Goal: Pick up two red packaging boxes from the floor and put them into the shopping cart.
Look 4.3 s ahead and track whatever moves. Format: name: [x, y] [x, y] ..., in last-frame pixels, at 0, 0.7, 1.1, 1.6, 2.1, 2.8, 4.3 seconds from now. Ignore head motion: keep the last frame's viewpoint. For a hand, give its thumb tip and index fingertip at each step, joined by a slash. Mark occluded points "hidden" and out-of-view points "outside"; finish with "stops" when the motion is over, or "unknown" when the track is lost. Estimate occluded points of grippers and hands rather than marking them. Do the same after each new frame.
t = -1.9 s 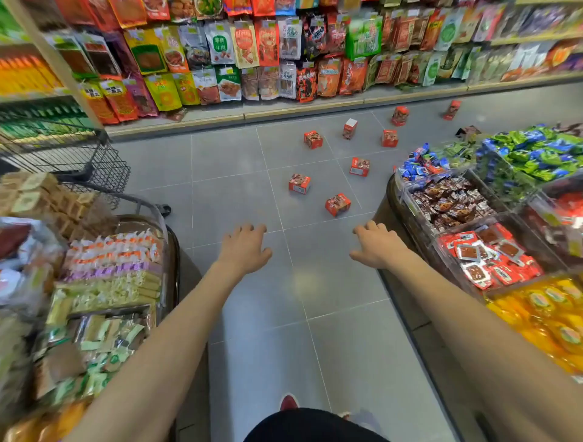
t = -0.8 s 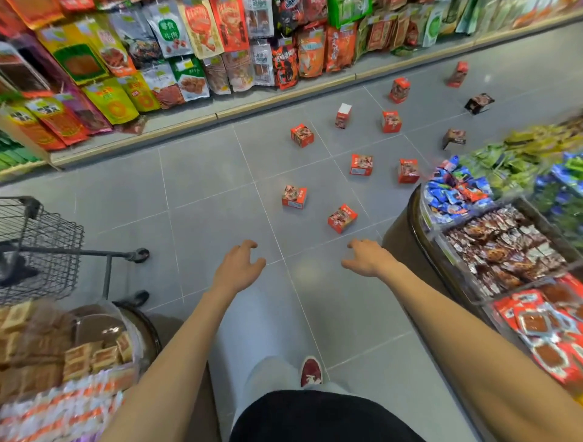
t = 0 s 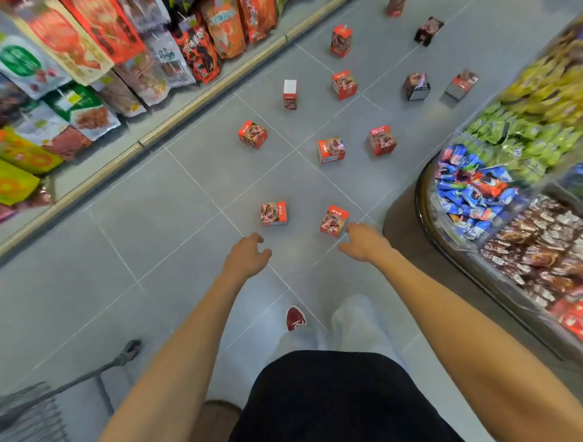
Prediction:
red snack box: [274, 213] [274, 213] [274, 213] [277, 213] [278, 214] [263, 185] outside
red snack box: [334, 221] [334, 221] [334, 221] [334, 219] [335, 219] [312, 180] outside
left hand: [268, 250]/[260, 241] [276, 193]/[271, 188] [270, 208]/[268, 198] [277, 224]/[273, 202] [279, 225]/[274, 206] [270, 182]/[250, 175] outside
right hand: [339, 246]/[347, 231] [333, 196]/[346, 196] [318, 207]/[336, 214] [321, 216]/[345, 220] [323, 216]/[347, 220] [301, 178]/[326, 176] outside

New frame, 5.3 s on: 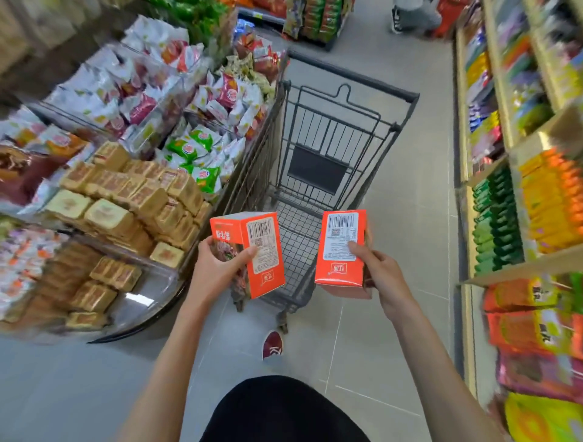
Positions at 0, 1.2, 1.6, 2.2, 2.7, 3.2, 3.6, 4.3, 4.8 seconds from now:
red snack box: [249, 252] [277, 203] [275, 216] [274, 218] [282, 204] [292, 200] [306, 203] [301, 210] [293, 205]
red snack box: [344, 252] [288, 181] [279, 188] [276, 189] [277, 183] stops
left hand: [257, 249]/[224, 236] [293, 186]/[253, 182] [294, 197]/[253, 197] [293, 201]/[255, 198] [305, 195]/[267, 183] [290, 179]/[264, 172] [246, 167]/[237, 175] [242, 170]/[240, 183] [241, 172]/[241, 181]
right hand: [350, 245]/[350, 249] [288, 166]/[283, 186] [284, 177]/[279, 189] [286, 182]/[282, 208] [283, 170]/[287, 191] [297, 185]/[298, 188] [298, 185]/[318, 193] [292, 191]/[310, 204] [287, 191]/[299, 198]

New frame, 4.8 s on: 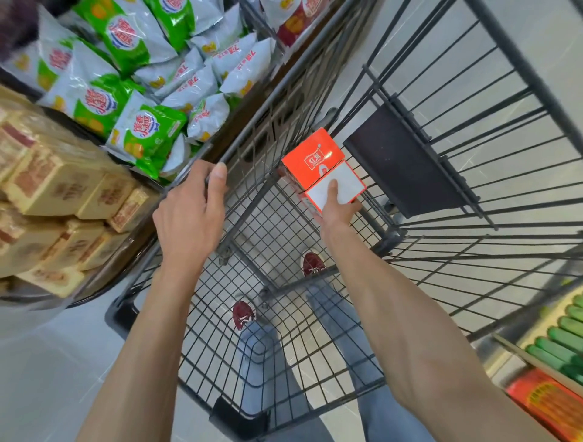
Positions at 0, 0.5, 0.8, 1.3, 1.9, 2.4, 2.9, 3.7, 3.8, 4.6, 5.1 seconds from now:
red snack box: [332, 190] [323, 201] stops
left hand: [216, 166]/[212, 185] [213, 178]/[212, 180] [137, 224]/[141, 210] outside outside outside outside outside outside outside outside
right hand: [328, 180]/[344, 194] [344, 191]/[356, 195] [315, 190]/[320, 180] outside outside outside outside outside outside outside outside

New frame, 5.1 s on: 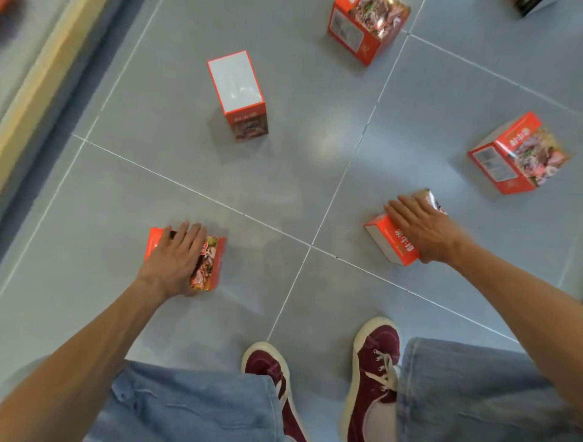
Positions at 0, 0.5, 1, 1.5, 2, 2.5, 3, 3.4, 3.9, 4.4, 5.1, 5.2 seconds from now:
red snack box: [188, 260] [207, 241] [188, 207] hidden hidden hidden hidden hidden hidden hidden hidden hidden
red snack box: [406, 228] [403, 225] [420, 170] hidden hidden hidden hidden hidden hidden hidden hidden hidden
left hand: [183, 311]/[187, 243] [217, 278]/[204, 223] [232, 232]/[137, 162] unknown
right hand: [440, 273]/[403, 213] [414, 266]/[399, 205] [400, 217]/[461, 107] unknown

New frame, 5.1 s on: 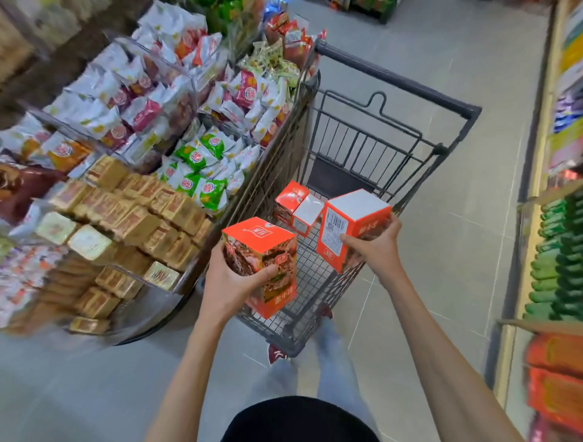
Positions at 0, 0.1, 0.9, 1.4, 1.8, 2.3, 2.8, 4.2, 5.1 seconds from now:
red snack box: [261, 264] [268, 255] [288, 229] [289, 235] [292, 236] [296, 233] [303, 223] [279, 217] [275, 221]
red snack box: [353, 229] [351, 221] [333, 217] [327, 217] [326, 223] stops
left hand: [277, 271]/[238, 236] [284, 259]/[244, 230] [303, 235]/[270, 214] [302, 247]/[278, 219] [305, 247]/[275, 224] [311, 249]/[281, 222] [315, 244]/[286, 208] [235, 199]/[242, 202] [227, 203]/[226, 199]
right hand: [337, 237]/[381, 211] [335, 229]/[375, 203] [320, 234]/[350, 214] [320, 240]/[343, 216] [324, 243]/[341, 221] [321, 222]/[332, 221] [295, 224]/[298, 218] [264, 210]/[290, 221] [275, 203]/[291, 204]

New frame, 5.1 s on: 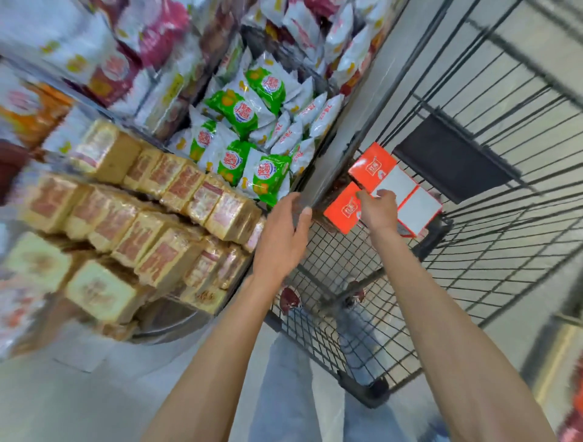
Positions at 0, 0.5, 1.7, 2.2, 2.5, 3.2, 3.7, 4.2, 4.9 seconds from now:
left hand: [305, 208]/[297, 193] [220, 283]/[196, 256] outside outside outside outside outside outside outside
right hand: [361, 193]/[379, 192] [311, 194]/[320, 165] outside outside outside outside outside outside outside

